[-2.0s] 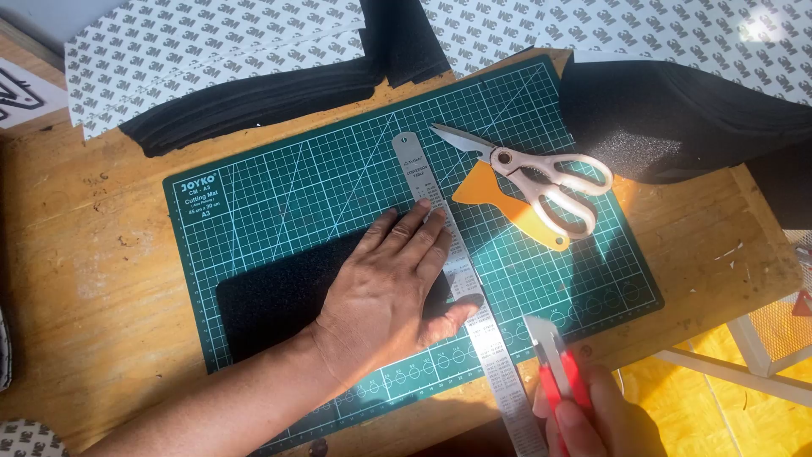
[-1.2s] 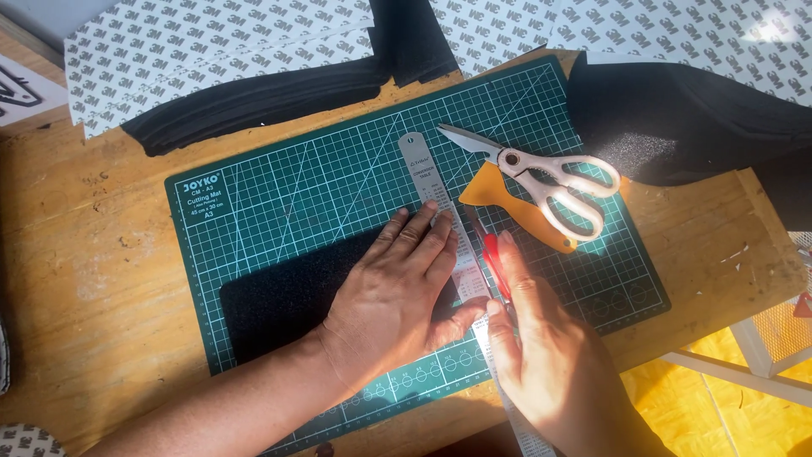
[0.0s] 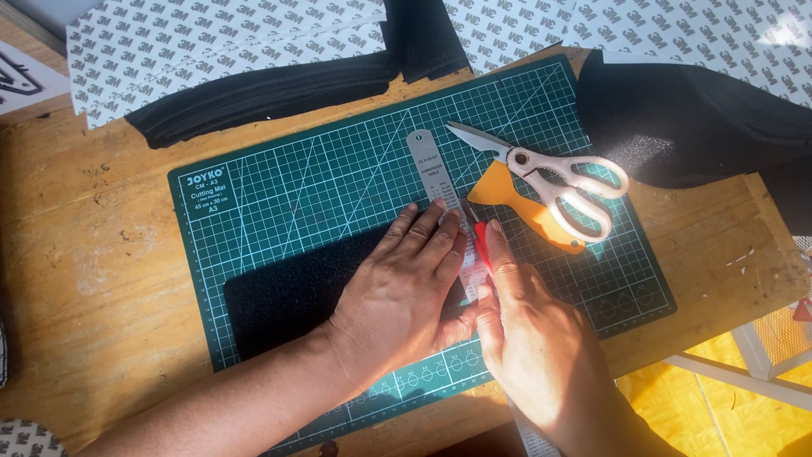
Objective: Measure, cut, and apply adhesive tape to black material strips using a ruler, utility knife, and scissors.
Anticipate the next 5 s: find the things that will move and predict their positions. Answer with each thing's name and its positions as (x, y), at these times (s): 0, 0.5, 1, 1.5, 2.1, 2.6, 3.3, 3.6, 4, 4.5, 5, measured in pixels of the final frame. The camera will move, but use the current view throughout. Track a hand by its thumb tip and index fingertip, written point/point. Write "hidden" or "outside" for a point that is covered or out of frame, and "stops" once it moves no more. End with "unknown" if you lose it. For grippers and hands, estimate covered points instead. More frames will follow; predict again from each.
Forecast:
red utility knife: (483, 248) (480, 242) (477, 244) (482, 256) (493, 280) (500, 301) (510, 328) (514, 334) (525, 356) (540, 332) (553, 323)
steel ruler: (477, 289) (477, 287) (476, 283) (480, 289) (487, 293) (489, 291) (489, 285) (488, 288) (488, 284) (477, 289) (499, 284)
left hand: (487, 312)/(465, 231) (485, 315)/(465, 230) (481, 315)/(467, 230) (488, 317)/(463, 229) (489, 315)/(464, 227) (490, 313)/(463, 227) (491, 314)/(462, 229) (490, 314)/(462, 229) (493, 310)/(463, 228) (476, 303)/(450, 210) (454, 311)/(417, 204)
right hand: (481, 302)/(487, 225) (478, 296)/(484, 225) (476, 314)/(483, 230) (485, 331)/(488, 246) (495, 354)/(501, 278) (500, 375)/(510, 301) (507, 396)/(516, 324) (511, 394)/(522, 333) (532, 403)/(535, 337) (493, 396)/(556, 314) (533, 383)/(574, 302)

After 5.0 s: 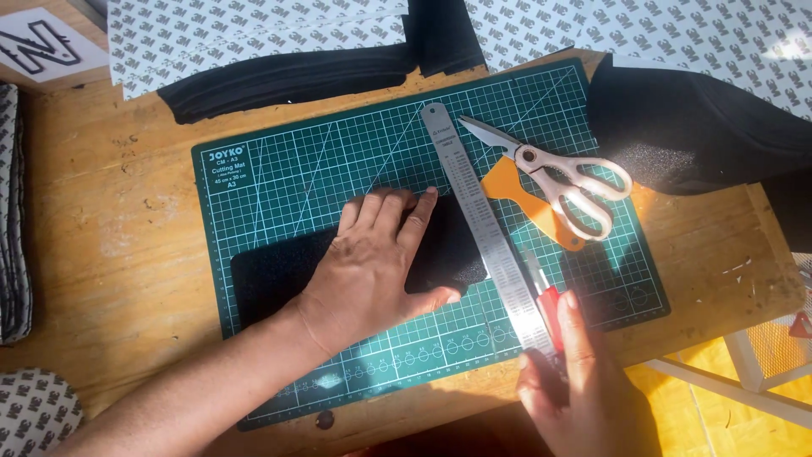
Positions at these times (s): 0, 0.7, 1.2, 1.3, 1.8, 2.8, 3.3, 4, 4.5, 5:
red utility knife: (552, 315) (486, 232) (420, 213) stops
steel ruler: (502, 267) (502, 226) (419, 190) stops
black material strip: (317, 267) (350, 292) (344, 302) (343, 302) (348, 303) (344, 301) (343, 305) (343, 306) (341, 308) (336, 306)
left hand: (458, 295)/(430, 191) (411, 241)/(402, 219) (413, 250)/(404, 223) (413, 250)/(407, 224) (414, 249)/(407, 221) (411, 244)/(400, 224) (408, 243)/(398, 226) (407, 243)/(397, 223) (406, 242)/(397, 220) (403, 238)/(393, 221)
right hand: (528, 371)/(574, 295) (521, 270)/(493, 215) (468, 230)/(456, 212) (461, 224)/(454, 217) (464, 216)/(453, 225) (463, 245)/(460, 248) (459, 245)/(456, 247) (470, 247)/(464, 241) (472, 254)/(469, 260) (479, 260)/(476, 268)

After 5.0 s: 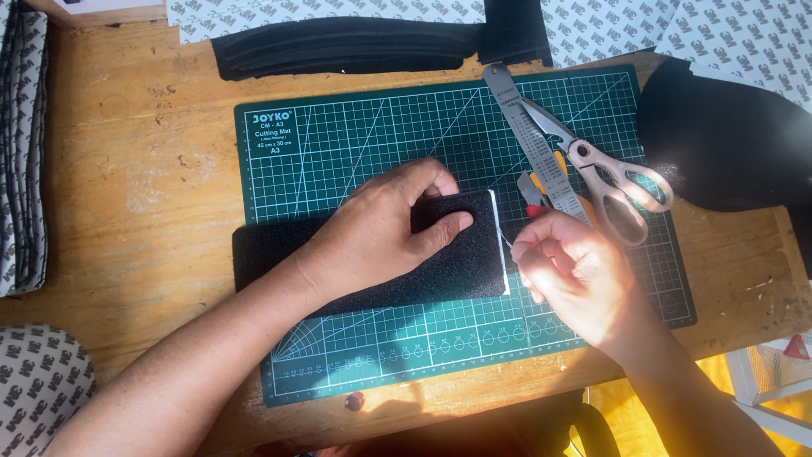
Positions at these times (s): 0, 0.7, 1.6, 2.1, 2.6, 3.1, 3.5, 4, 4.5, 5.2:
pale pink-handled scissors: (582, 152) (582, 152) (582, 152) (582, 152) (588, 154) (656, 165) (585, 266) (534, 200) (551, 172) (498, 265)
black material strip: (382, 287) (379, 284) (375, 278) (379, 277) (376, 284) (372, 277) (361, 275) (363, 284) (366, 236) (331, 183)
left hand: (464, 223)/(453, 205) (459, 214)/(446, 202) (452, 208)/(440, 197) (457, 210)/(460, 189) (465, 219)/(458, 204) (457, 206)/(447, 203) (454, 198)/(450, 192) (453, 207)/(450, 183) (425, 295)/(477, 319) (418, 219)/(444, 253)
right hand: (522, 254)/(519, 262) (530, 283)/(527, 280) (689, 242)/(700, 261) (643, 224)/(641, 182) (628, 222)/(628, 170) (648, 239)/(667, 180) (556, 322)/(588, 275) (477, 267)/(502, 231) (490, 239)/(506, 188) (520, 347)/(473, 271)

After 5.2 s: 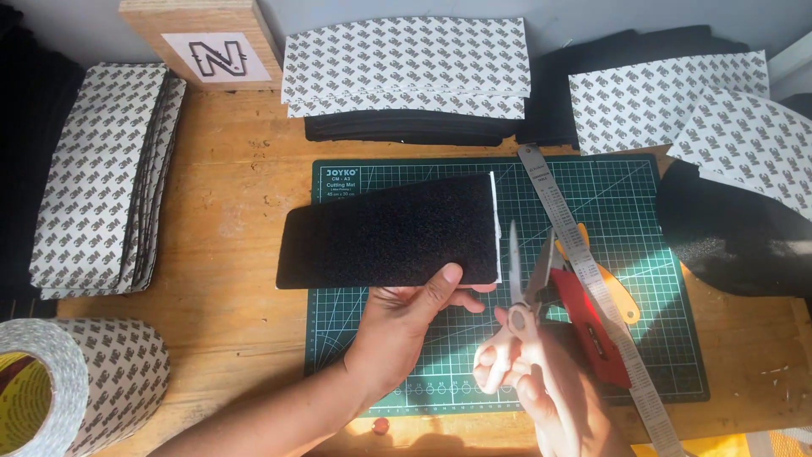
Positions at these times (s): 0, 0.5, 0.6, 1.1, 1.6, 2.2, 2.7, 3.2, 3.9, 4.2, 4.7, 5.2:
pale pink-handled scissors: (520, 319) (480, 312) (475, 313) (469, 305) (465, 301) (470, 299) (473, 299) (475, 298) (474, 299) (481, 297) (482, 302) (481, 309)
black material strip: (391, 236) (360, 233) (367, 233) (362, 236) (364, 235) (366, 236) (366, 238) (365, 239) (366, 241) (368, 237) stops
left hand: (457, 272)/(475, 303) (435, 262)/(443, 285) (436, 262)/(452, 290) (436, 260)/(452, 279) (438, 263)/(448, 274) (439, 263)/(449, 276) (440, 265)/(447, 276) (437, 265)/(443, 270) (435, 263)/(446, 279) (436, 264)/(451, 288) (434, 266)/(451, 300) (430, 261)/(429, 312)
right hand: (534, 389)/(499, 321) (491, 379)/(475, 373) (484, 382)/(464, 361) (475, 370)/(453, 304) (473, 365)/(453, 354) (473, 362)/(455, 312) (476, 355)/(463, 305) (475, 353)/(464, 307) (482, 357)/(467, 300) (492, 358)/(470, 312) (516, 352)/(469, 339) (523, 362)/(464, 324)

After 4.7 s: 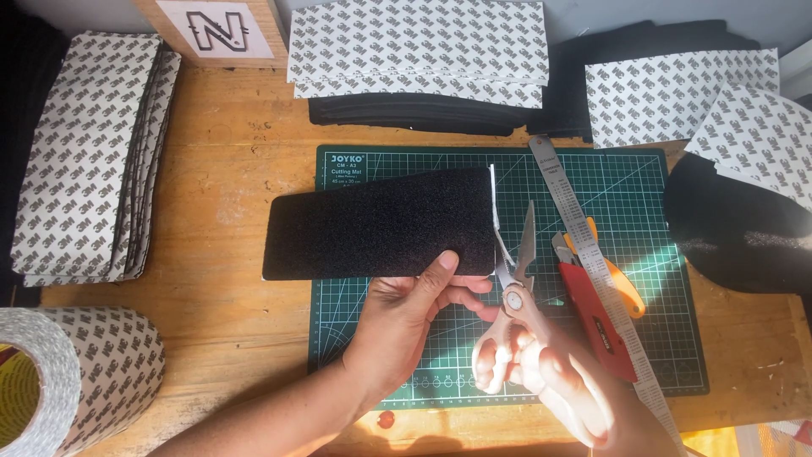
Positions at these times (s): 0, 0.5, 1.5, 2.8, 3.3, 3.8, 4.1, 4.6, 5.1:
pale pink-handled scissors: (515, 300) (511, 306) (498, 294) (506, 277) (506, 275) (505, 275) (509, 276) (521, 284) (525, 300)
black material strip: (382, 227) (380, 224) (382, 227) (385, 242) (386, 244) (386, 244) (387, 243) (405, 254) (410, 275)
left hand: (451, 260)/(469, 295) (448, 255)/(448, 307) (454, 260)/(477, 293) (463, 274)/(481, 286) (460, 276)/(482, 295) (458, 274)/(485, 296) (458, 276)/(490, 303) (471, 232)/(458, 147) (499, 243)/(490, 238)
right hand: (543, 351)/(489, 336) (549, 361)/(480, 319) (510, 356)/(469, 307) (495, 329)/(470, 298) (497, 327)/(473, 305) (494, 326)/(474, 301) (496, 328)/(478, 299) (519, 346)/(504, 305) (518, 352)/(501, 322)

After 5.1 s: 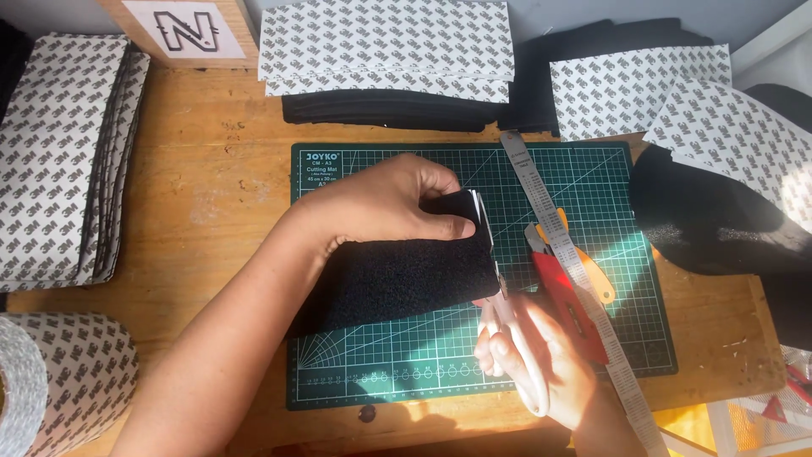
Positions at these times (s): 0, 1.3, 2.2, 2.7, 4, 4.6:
pale pink-handled scissors: (500, 289) (498, 284) (525, 276) (520, 292) (495, 324) (524, 340)
black material strip: (387, 269) (380, 272) (375, 274) stops
thin white tape offcut: hidden hidden (514, 208) (497, 233) (483, 289) (475, 183)
left hand: (471, 233)/(462, 229) (461, 224)/(465, 226) (460, 242)/(464, 215) (493, 247)/(522, 218) (480, 291)/(483, 283) (476, 203)/(484, 202)
right hand: (494, 340)/(478, 312) (488, 334)/(480, 317) (534, 323)/(503, 285) (578, 341)/(537, 256) (543, 373)/(474, 326) (513, 325)/(487, 297)

